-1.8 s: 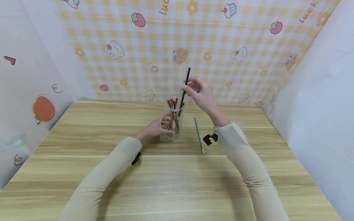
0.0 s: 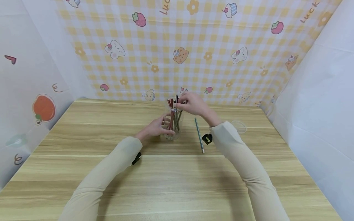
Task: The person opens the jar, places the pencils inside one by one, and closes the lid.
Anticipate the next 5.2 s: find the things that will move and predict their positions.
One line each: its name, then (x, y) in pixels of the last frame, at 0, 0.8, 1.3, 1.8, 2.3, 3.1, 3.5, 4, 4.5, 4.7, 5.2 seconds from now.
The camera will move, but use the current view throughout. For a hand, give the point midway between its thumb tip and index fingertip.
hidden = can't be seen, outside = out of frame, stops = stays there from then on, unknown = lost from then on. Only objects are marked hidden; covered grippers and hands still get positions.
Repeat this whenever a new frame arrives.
teal pencil: (199, 136) (199, 136) (199, 136) (199, 136) (201, 136) (204, 114) (214, 84) (206, 81) (203, 79) (202, 79) (194, 84)
right hand: (174, 106) (192, 91) (197, 114) (197, 125) (196, 126) (205, 98) (219, 73) (211, 68) (208, 67) (206, 68) (196, 72)

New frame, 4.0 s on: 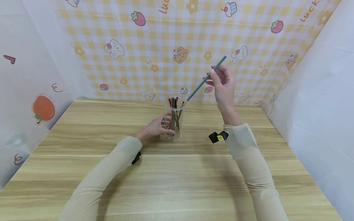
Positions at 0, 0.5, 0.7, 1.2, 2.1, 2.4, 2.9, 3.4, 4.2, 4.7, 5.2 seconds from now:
teal pencil: (205, 80) (203, 78) (202, 78) (193, 84) (181, 102) (180, 106) (180, 109) (179, 111) (179, 116) stops
right hand: (211, 68) (207, 66) (206, 67) (195, 72) (177, 90) (176, 92) (176, 93) (176, 93) (176, 95) (192, 83) (212, 87)

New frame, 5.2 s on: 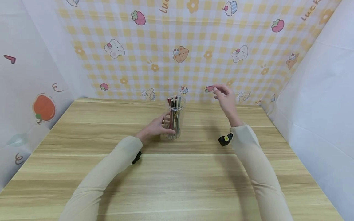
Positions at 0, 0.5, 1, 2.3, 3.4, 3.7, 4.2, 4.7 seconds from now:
clear plastic jar lid: (238, 126) (238, 126) (238, 126) (239, 126) (233, 118) (228, 113) (222, 109) (210, 104)
right hand: (212, 87) (227, 99) (238, 112) (239, 126) (234, 116) (230, 112) (222, 107) (207, 103)

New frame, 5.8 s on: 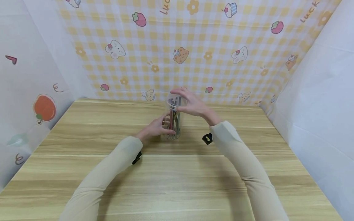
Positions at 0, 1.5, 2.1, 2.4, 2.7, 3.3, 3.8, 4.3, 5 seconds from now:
right hand: (171, 100) (161, 102) (162, 102) (162, 101) (162, 100) (165, 99) stops

